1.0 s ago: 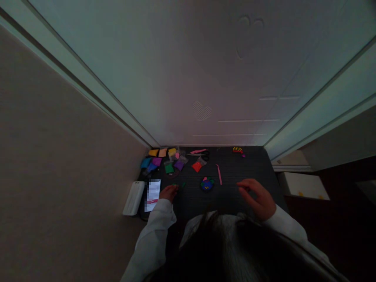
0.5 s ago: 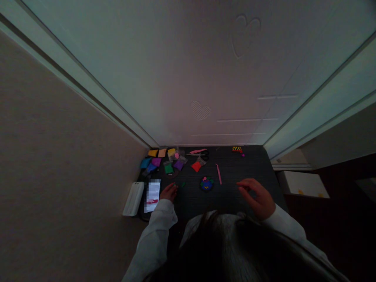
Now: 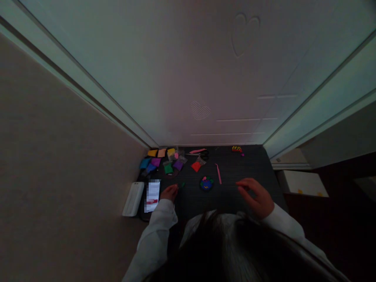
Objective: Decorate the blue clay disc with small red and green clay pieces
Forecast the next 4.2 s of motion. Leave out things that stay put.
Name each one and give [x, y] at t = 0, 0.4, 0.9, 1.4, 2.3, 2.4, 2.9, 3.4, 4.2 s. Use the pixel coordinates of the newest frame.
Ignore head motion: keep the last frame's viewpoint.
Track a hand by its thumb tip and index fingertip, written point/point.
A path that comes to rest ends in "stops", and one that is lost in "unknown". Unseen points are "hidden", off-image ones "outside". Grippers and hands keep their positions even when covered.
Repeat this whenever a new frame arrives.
small green clay piece: [183, 184] [183, 184] hidden hidden [231, 182] [231, 184] [233, 189] [213, 184] [198, 180]
left hand: [172, 184]/[173, 182] [175, 184]/[175, 183] [183, 178]/[183, 177] [181, 178]/[181, 176] [232, 184]/[229, 181] [231, 185]/[228, 182] [233, 194]/[229, 189] [212, 187]/[211, 184] [196, 171]/[197, 179]

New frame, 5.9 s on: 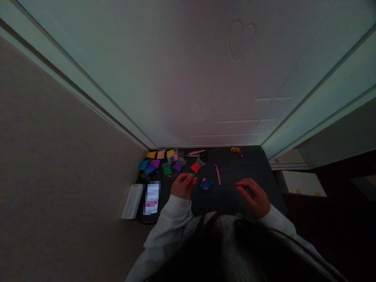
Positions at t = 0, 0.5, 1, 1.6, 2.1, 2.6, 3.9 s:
small green clay piece: [194, 176] [191, 178] [187, 180] [187, 179] [186, 178] hidden hidden
left hand: [194, 175]/[189, 175] [193, 176]/[186, 178] [188, 177]/[186, 171] [179, 178]/[181, 179] [187, 179]/[186, 174] unknown

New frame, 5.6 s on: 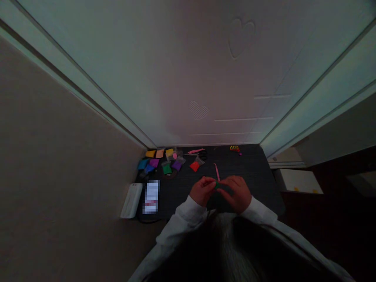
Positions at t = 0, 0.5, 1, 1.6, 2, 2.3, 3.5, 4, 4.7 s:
small green clay piece: [217, 185] [219, 186] [213, 202] [216, 198] [221, 197] [220, 199] [216, 205] stops
left hand: [216, 183]/[214, 181] [217, 188]/[215, 185] [212, 203]/[210, 201] [216, 200]/[213, 197] [221, 200]/[218, 198] [220, 201]/[217, 199] [213, 205]/[213, 203] [215, 210]/[213, 202] [215, 208]/[214, 201]
right hand: [220, 190]/[219, 183] [222, 190]/[222, 187] [216, 203]/[217, 202] [219, 200]/[218, 200] [224, 200]/[222, 199] [223, 201]/[221, 200] [219, 209]/[219, 207] [218, 207]/[217, 205] [219, 207]/[215, 206]

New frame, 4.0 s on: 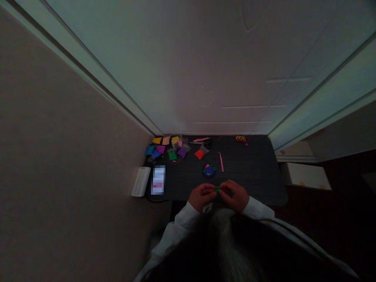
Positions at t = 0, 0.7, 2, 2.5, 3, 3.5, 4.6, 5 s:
small green clay piece: [217, 188] [215, 188] [215, 190] [214, 192] [213, 190] [217, 188] [211, 191] [210, 184]
left hand: [217, 194]/[215, 188] [217, 192]/[216, 186] [217, 195]/[214, 190] [216, 194]/[213, 193] [214, 192]/[212, 189] [217, 193]/[215, 189] [211, 191]/[211, 189] [209, 183]/[212, 182]
right hand: [220, 191]/[219, 190] [220, 192]/[217, 191] [219, 193]/[218, 191] [219, 197]/[216, 194] [218, 196]/[216, 193] [220, 193]/[218, 188] [215, 195]/[213, 194] [212, 187]/[211, 185]

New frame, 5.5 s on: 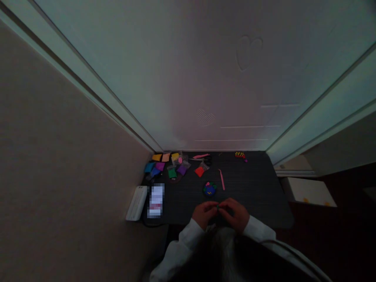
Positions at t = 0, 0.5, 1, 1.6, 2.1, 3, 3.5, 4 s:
small green clay piece: [218, 207] [224, 205] hidden hidden hidden [208, 203] stops
left hand: [219, 208]/[219, 205] [226, 206]/[223, 206] [222, 207]/[219, 207] [205, 199]/[205, 197] [208, 205]/[208, 203] [207, 206]/[208, 202] [207, 205]/[208, 204] [207, 206]/[208, 206]
right hand: [221, 211]/[219, 208] [227, 209]/[225, 207] [224, 209]/[223, 209] [208, 200]/[206, 197] [210, 205]/[209, 204] stops

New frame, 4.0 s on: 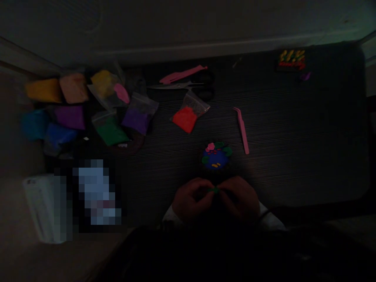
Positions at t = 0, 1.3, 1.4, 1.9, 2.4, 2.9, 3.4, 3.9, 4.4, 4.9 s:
left hand: [213, 193]/[214, 191] [214, 193]/[216, 181] [215, 192]/[216, 181] [214, 193]/[218, 187] [215, 193]/[218, 188] [215, 194]/[218, 179] [216, 193]/[220, 187] [216, 192]/[219, 188] stops

